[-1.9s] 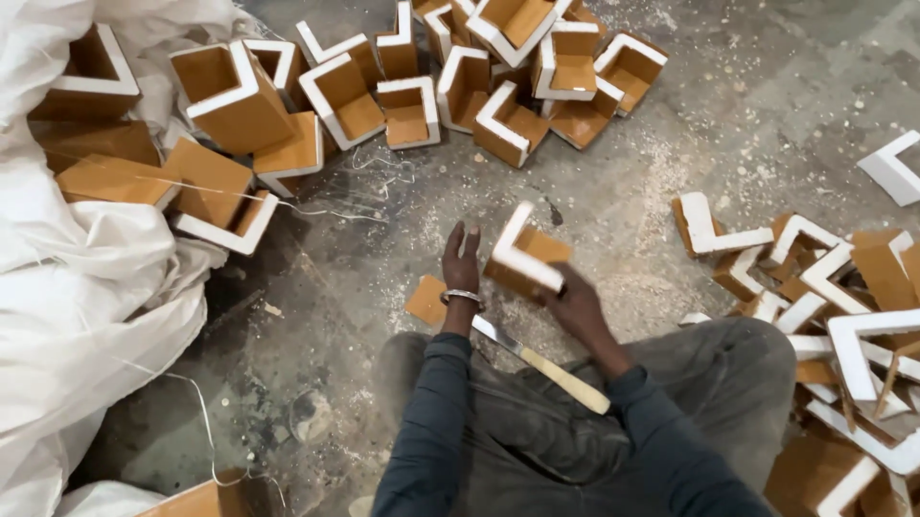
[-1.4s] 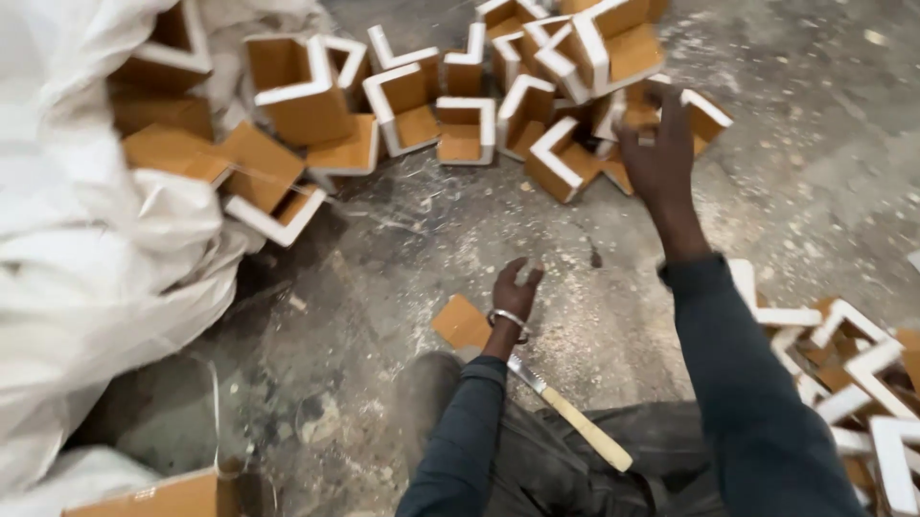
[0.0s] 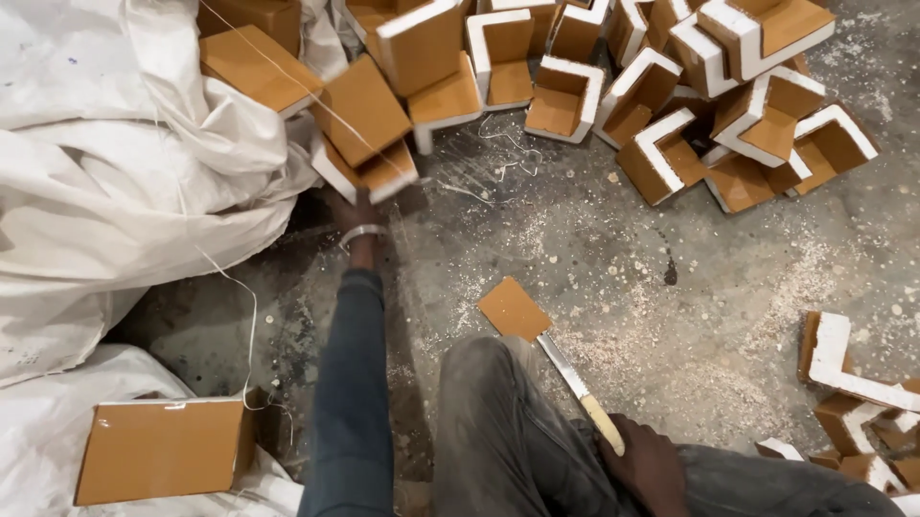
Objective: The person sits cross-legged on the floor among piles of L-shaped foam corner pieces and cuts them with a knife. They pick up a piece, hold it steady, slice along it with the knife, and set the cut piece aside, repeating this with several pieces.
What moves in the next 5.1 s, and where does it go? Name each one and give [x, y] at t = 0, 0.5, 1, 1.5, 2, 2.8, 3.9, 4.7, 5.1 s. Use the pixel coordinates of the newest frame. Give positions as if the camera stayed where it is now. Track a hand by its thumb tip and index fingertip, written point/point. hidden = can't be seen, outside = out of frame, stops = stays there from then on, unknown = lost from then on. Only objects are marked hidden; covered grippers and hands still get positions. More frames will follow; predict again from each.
knife with cream handle: [581, 391] [575, 386] [590, 358] [630, 361] [634, 359] [643, 360] [638, 353] [626, 346] [624, 345]
brown and white foam corner piece: [368, 169] [315, 302] [419, 300] [584, 327] [591, 300] [626, 310] stops
brown and white foam corner piece: [359, 109] [389, 267] [332, 314] stops
large brown and white foam corner piece: [413, 36] [435, 32] [442, 61] stops
left hand: [363, 185]/[333, 179] [310, 318]/[280, 295] [390, 334]/[367, 294] [560, 315]/[543, 297] [566, 298]/[542, 300] [616, 341]/[619, 318] stops
right hand: [598, 436]/[610, 419] [593, 436]/[606, 419] [606, 423]/[615, 408] [631, 411]/[638, 402] [637, 412]/[645, 398] [657, 397]/[655, 383] [649, 396]/[653, 384] [639, 387]/[650, 388] [639, 387]/[648, 387]

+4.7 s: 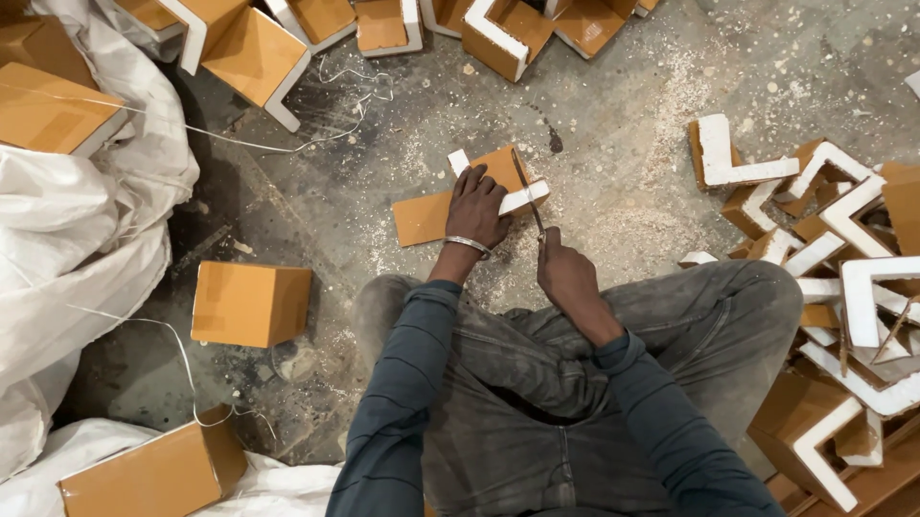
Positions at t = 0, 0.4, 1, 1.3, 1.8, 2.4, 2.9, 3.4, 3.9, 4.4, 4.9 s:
knife with cream handle: [536, 215] [535, 215] [533, 213] [534, 216] [535, 219] [532, 220] [531, 221] [532, 220] [520, 198] stops
right hand: [540, 245]/[552, 242] [539, 244]/[550, 241] [539, 248]/[549, 239] [539, 250]/[550, 240] [540, 249]/[551, 241] [539, 249]/[549, 244] [537, 251]/[547, 246] [538, 251]/[547, 247] [527, 230]/[535, 218] [530, 240]/[536, 230] [523, 226]/[526, 217]

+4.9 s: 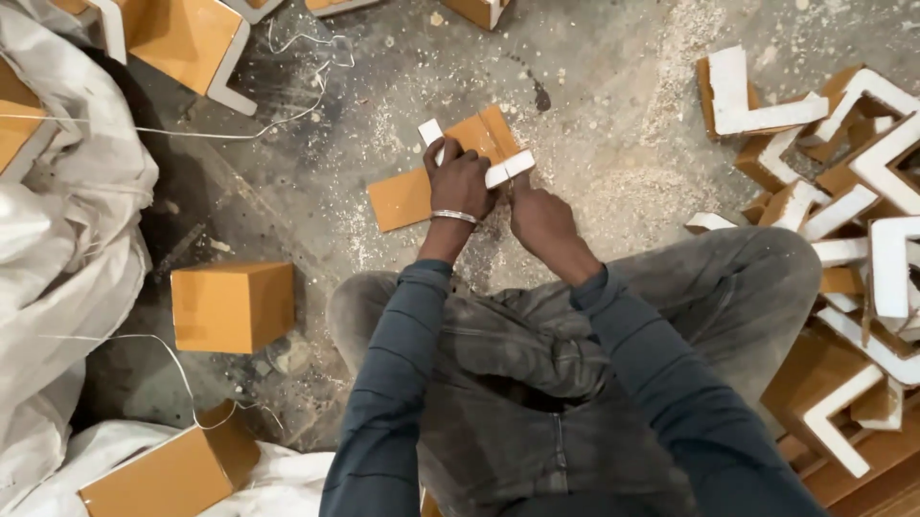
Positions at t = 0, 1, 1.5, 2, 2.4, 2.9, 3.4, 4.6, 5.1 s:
knife with cream handle: [507, 169] [501, 167] [506, 172] [505, 171] [520, 183] [524, 215] [520, 211] [523, 233] [530, 230]
brown and white foam corner piece: [476, 145] [479, 146] [480, 145] [479, 142] [477, 136] [491, 189] [490, 179] [489, 169] [490, 163]
left hand: [495, 182]/[483, 176] [501, 187]/[486, 177] [498, 180]/[486, 175] [503, 177]/[485, 173] [499, 166]/[487, 162] [506, 190]/[470, 179] [537, 144]/[491, 153] [522, 119]/[478, 137] [513, 108]/[473, 137]
right hand: [516, 195]/[520, 183] [515, 202]/[522, 186] [520, 201]/[524, 196] [524, 210]/[528, 197] [526, 218]/[534, 208] [535, 245]/[542, 235] [530, 251]/[538, 240] [528, 266]/[536, 247] [541, 263]/[549, 256]

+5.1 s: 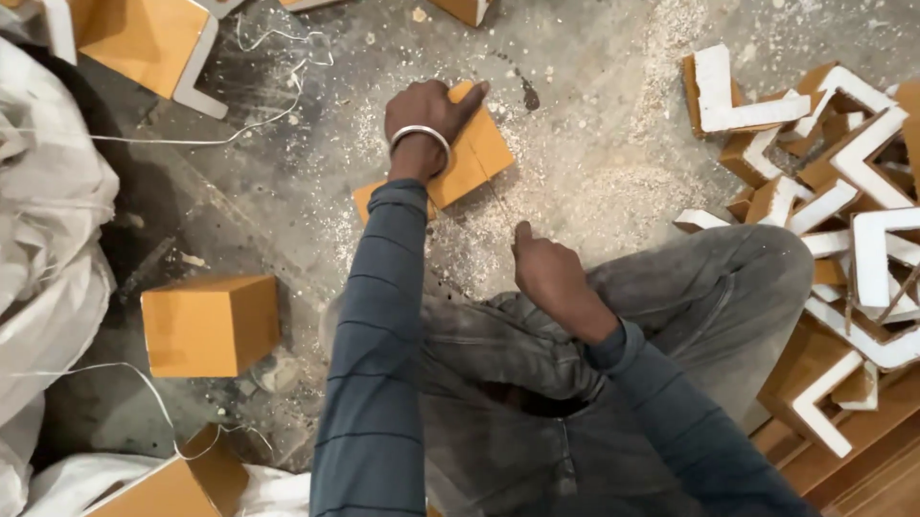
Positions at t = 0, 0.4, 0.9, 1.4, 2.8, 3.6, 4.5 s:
knife with cream handle: [507, 215] [501, 214] [495, 210] [494, 216] [521, 254] stops
brown and white foam corner piece: [464, 148] [460, 153] [460, 151] [462, 156] [423, 185] [432, 167] [431, 98]
narrow L-shaped foam offcut: hidden hidden hidden hidden [519, 161] outside hidden
left hand: [486, 89]/[445, 121] [479, 91]/[441, 121] [479, 84]/[440, 117] [478, 89]/[440, 122] [447, 99]/[416, 135] [416, 90]/[401, 104] [319, 76]/[316, 66]
right hand: [520, 249]/[528, 241] [516, 249]/[517, 223] [509, 241]/[513, 219] [505, 243]/[512, 226] [495, 199]/[515, 170] outside [462, 138]/[462, 105]

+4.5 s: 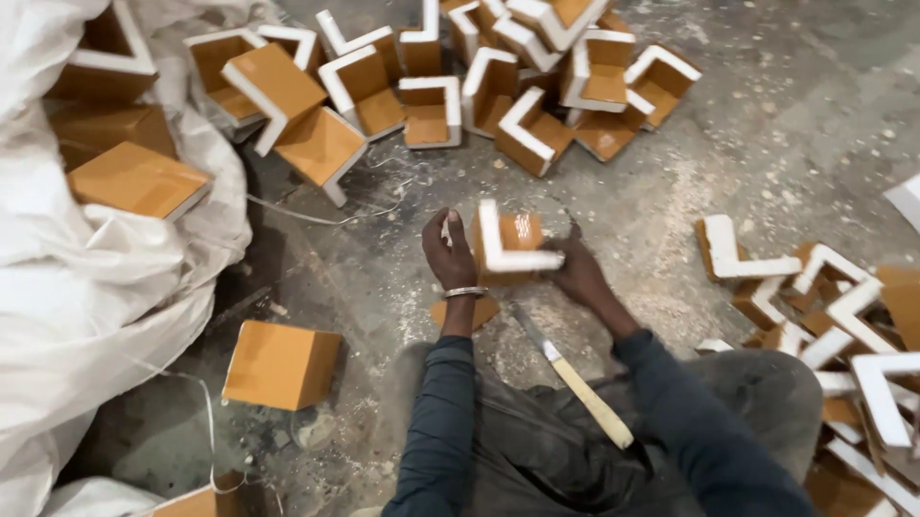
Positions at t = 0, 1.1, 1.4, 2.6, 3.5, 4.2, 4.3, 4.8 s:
knife with cream handle: [563, 369] [571, 367] [562, 373] [587, 334] [589, 305] stops
brown and white foam corner piece: [513, 244] [450, 93] [450, 93] [450, 93] hidden hidden hidden hidden
brown and white foam corner piece: [282, 365] [282, 365] [286, 383] [522, 286] [560, 269] stops
left hand: [453, 215]/[447, 209] [387, 252]/[365, 245] [293, 365]/[220, 372] [520, 310]/[515, 290] [560, 304]/[553, 290] stops
right hand: [536, 276]/[540, 252] [571, 388]/[574, 355] [561, 391]/[562, 361] [590, 351]/[581, 335] [596, 338]/[603, 320] [593, 339]/[601, 324] [593, 339]/[601, 327] [596, 348]/[601, 329]

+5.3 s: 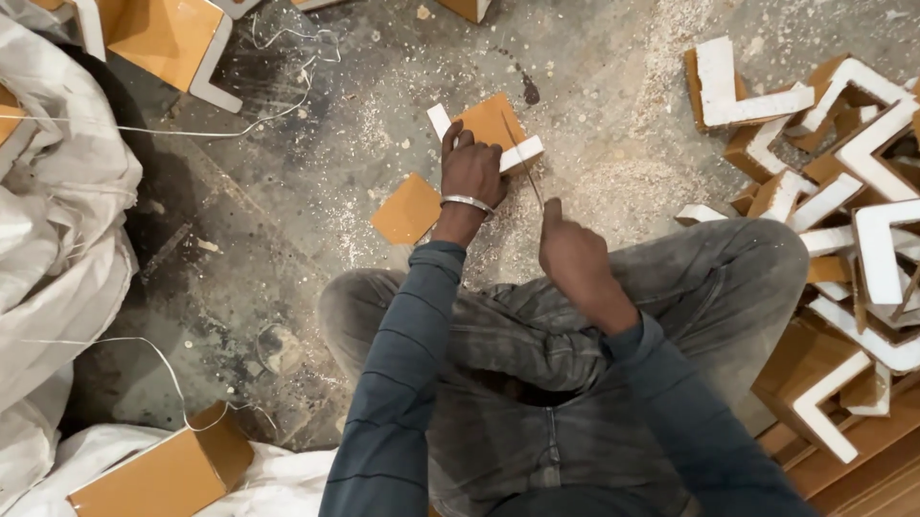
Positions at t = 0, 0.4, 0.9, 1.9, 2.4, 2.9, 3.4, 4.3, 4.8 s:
knife with cream handle: [535, 190] [533, 187] [528, 191] [500, 148] [498, 158] [514, 207] [523, 226] [515, 212] [513, 203]
brown and white foam corner piece: [486, 134] [487, 133] [483, 134] [464, 109] [463, 112] [484, 181] [485, 175] [484, 172] [482, 167]
left hand: [504, 170]/[495, 164] [502, 170]/[493, 164] [499, 170]/[490, 164] [486, 150]/[478, 138] [482, 152]/[474, 143] [501, 173]/[469, 145] [519, 125]/[476, 134] [505, 111]/[468, 128] [496, 102]/[461, 124]
right hand: [552, 235]/[559, 206] [538, 220]/[549, 199] [535, 225]/[544, 211] [509, 178]/[511, 163] [508, 187]/[515, 173] [528, 231]/[533, 222] [537, 265]/[543, 246] [531, 242]/[532, 216] [524, 230]/[528, 203]

